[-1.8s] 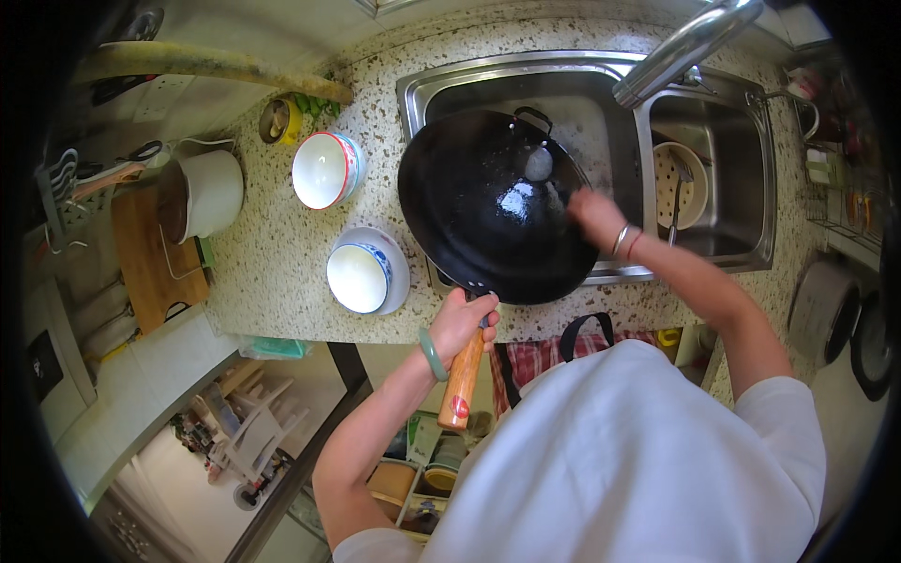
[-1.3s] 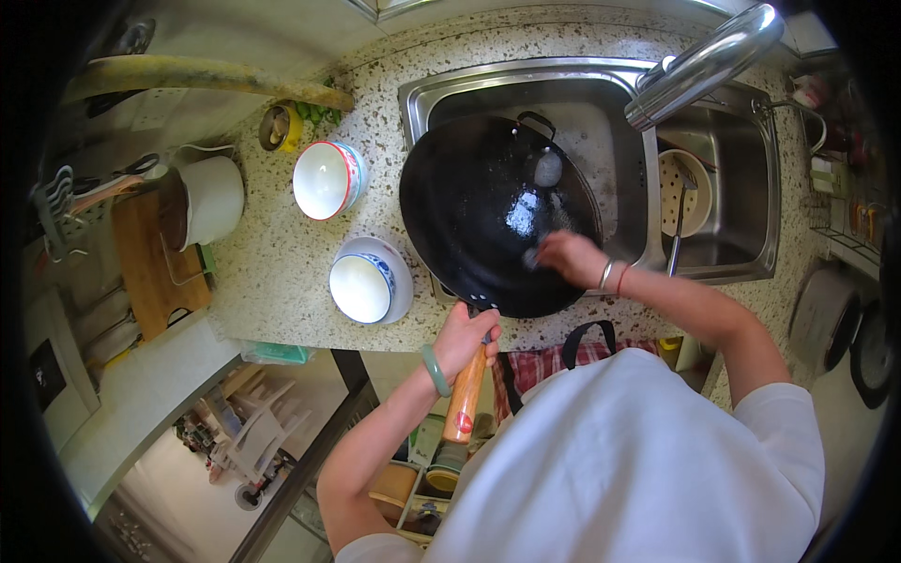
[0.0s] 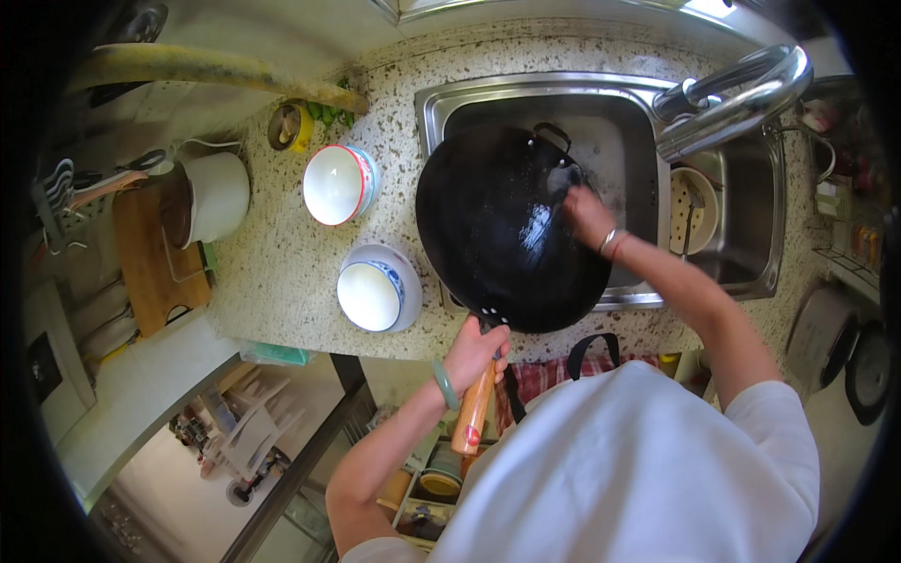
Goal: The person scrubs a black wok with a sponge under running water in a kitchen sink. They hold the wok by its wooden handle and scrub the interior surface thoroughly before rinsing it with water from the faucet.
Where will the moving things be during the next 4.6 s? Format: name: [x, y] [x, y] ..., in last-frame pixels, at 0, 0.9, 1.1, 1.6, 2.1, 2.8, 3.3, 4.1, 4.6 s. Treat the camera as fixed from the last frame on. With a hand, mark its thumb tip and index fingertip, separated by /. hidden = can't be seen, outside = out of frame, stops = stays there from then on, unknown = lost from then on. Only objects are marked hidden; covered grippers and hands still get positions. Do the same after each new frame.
steel wool scrubber: [570, 183] [552, 243] [571, 204] [547, 264] [565, 210] [556, 202] [549, 188] [541, 203] [537, 189]
right hand: [570, 215]/[566, 211] [559, 251]/[557, 248] [579, 230]/[573, 224] [558, 268]/[555, 264] [577, 236]/[563, 221] [552, 240]/[552, 209] [541, 224]/[548, 190] [533, 247]/[538, 209] [529, 229]/[536, 191]

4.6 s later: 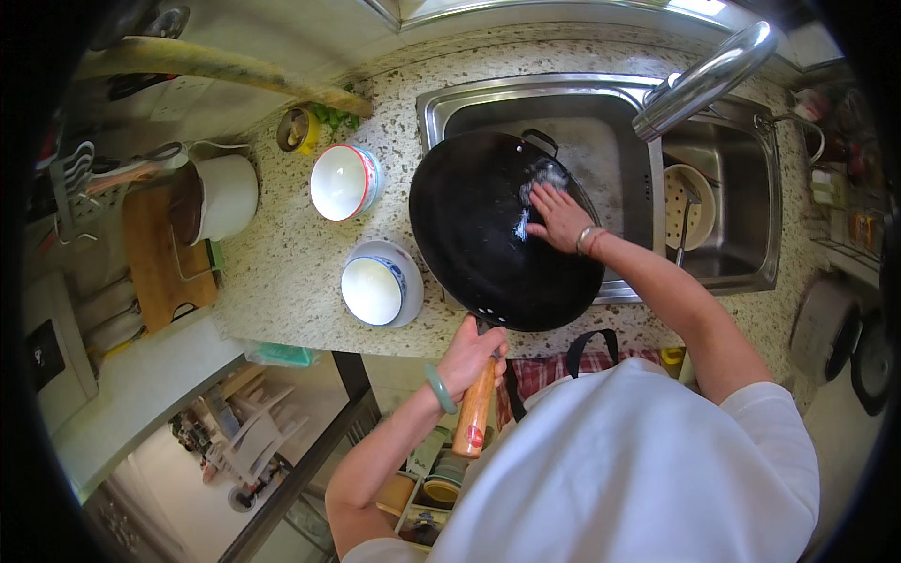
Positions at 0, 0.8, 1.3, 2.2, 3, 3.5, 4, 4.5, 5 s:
steel wool scrubber: [535, 189] [534, 238] [558, 208] [560, 226] [538, 275] [553, 227] [532, 153] [477, 167] [541, 203]
right hand: [528, 228]/[534, 191] [535, 275]/[531, 242] [554, 253]/[554, 215] [572, 254]/[559, 232] [549, 301]/[540, 281] [551, 268]/[546, 233] [537, 200]/[531, 158] [477, 223]/[472, 177] [539, 252]/[538, 212]

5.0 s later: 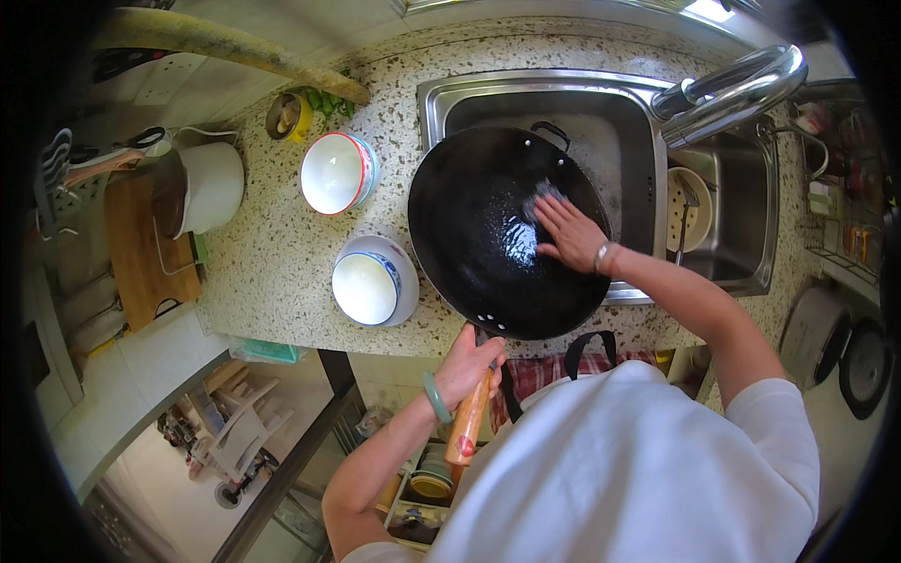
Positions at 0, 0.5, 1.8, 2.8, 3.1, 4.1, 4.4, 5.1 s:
steel wool scrubber: [543, 200] [571, 193] [580, 168] [548, 142] [587, 215] [569, 175] [509, 284] [592, 209]
right hand: [538, 250]/[539, 209] [582, 224]/[566, 203] [595, 177]/[595, 173] [568, 159]/[560, 151] [600, 227]/[594, 221] [573, 201]/[568, 195] [533, 280]/[529, 275] [607, 211]/[608, 211]

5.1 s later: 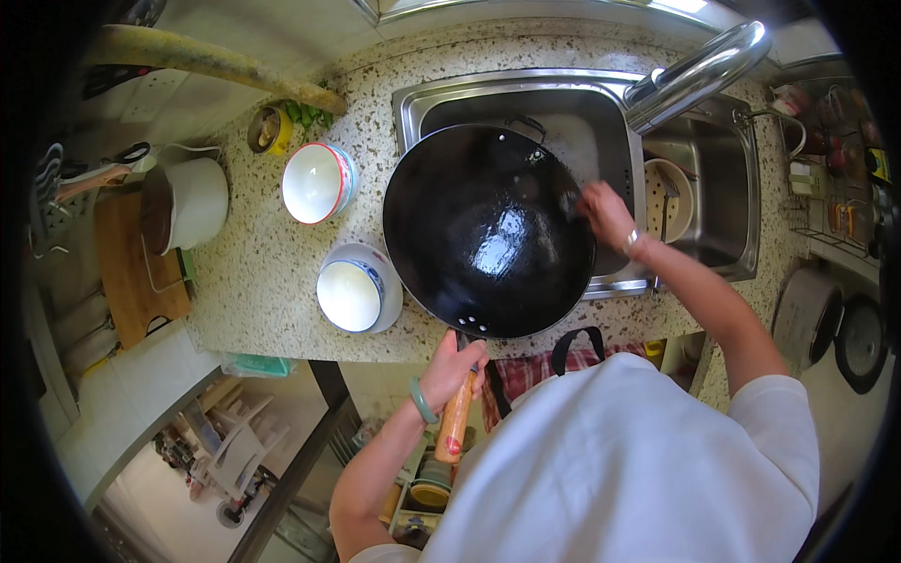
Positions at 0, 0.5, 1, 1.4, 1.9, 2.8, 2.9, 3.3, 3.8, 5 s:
steel wool scrubber: [572, 205] [582, 224] [573, 225] [547, 234] [529, 254] [511, 264] [548, 215] [511, 261] [494, 280] [555, 210]
right hand: [587, 207]/[588, 207] [597, 227]/[597, 225] [586, 228]/[586, 226] [558, 249]/[553, 245] [540, 262]/[534, 259] [524, 266]/[521, 261] [556, 231]/[549, 223] [528, 265]/[519, 262] [507, 277]/[506, 271] [555, 222]/[552, 221]

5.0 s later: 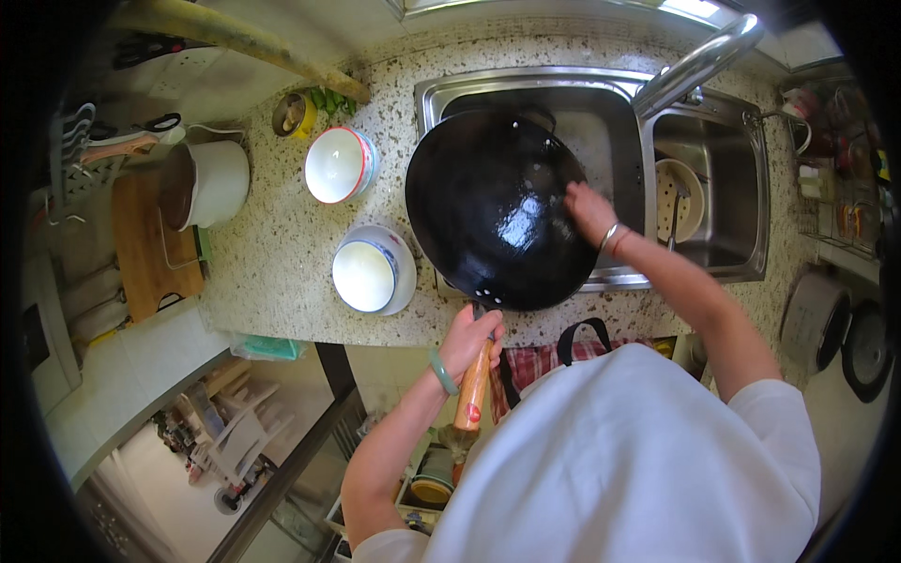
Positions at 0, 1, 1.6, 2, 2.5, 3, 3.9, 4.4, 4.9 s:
black wok with wooden handle: [503, 210] [507, 205] [509, 188] [512, 188] [519, 195] [531, 199] stops
steel wool scrubber: [567, 204] [582, 160] [567, 172] [555, 191] [561, 207] [565, 213] [571, 218] [562, 229] [554, 239]
left hand: [503, 313]/[497, 318] [501, 300]/[495, 303] [509, 280]/[501, 282] [513, 278]/[505, 280] [511, 280]/[504, 284] [531, 286]/[549, 263] [544, 280]/[557, 269] [542, 279]/[554, 263] [542, 278]/[552, 262]
right hand: [567, 216]/[565, 215] [586, 167]/[586, 161] [573, 182]/[573, 171] [558, 206]/[554, 199] [568, 217]/[562, 210] [574, 222]/[566, 219] [575, 231]/[571, 228] [572, 232]/[570, 231] [571, 239]/[569, 237]

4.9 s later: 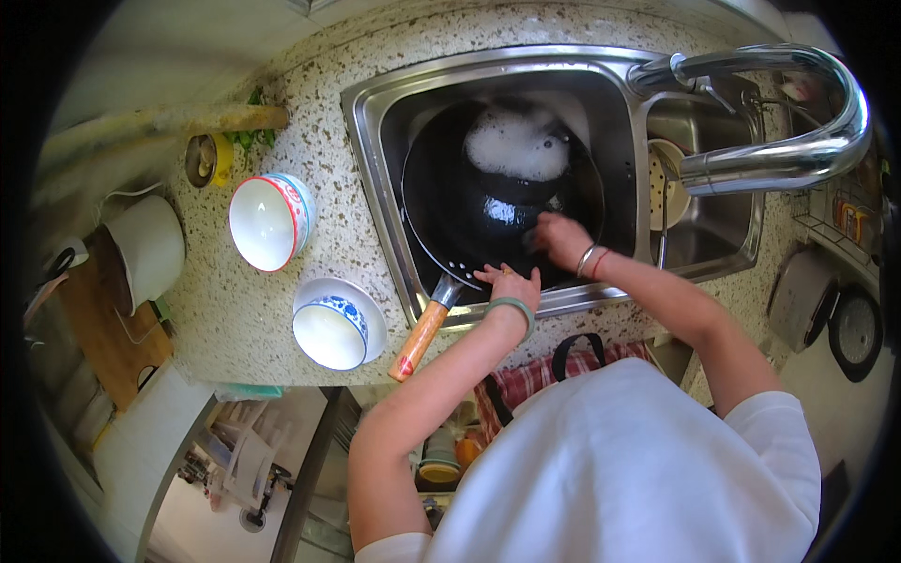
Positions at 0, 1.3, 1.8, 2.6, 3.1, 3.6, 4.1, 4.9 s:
steel wool scrubber: [531, 241] [511, 270] [515, 271] [528, 273] [500, 272] [476, 269] [540, 272] [550, 206]
left hand: [523, 290]/[531, 268] [508, 305]/[507, 287] [512, 316]/[513, 291] [515, 318]/[516, 301] [516, 319]/[517, 307] [514, 321]/[516, 304] [497, 320]/[499, 302] [480, 297]/[483, 279]
right hand: [550, 239]/[548, 237] [535, 264]/[532, 264] [522, 272]/[524, 270] [530, 276]/[530, 276] [518, 273]/[519, 271] [498, 274]/[498, 271] [548, 273]/[549, 274] [559, 211]/[554, 209]

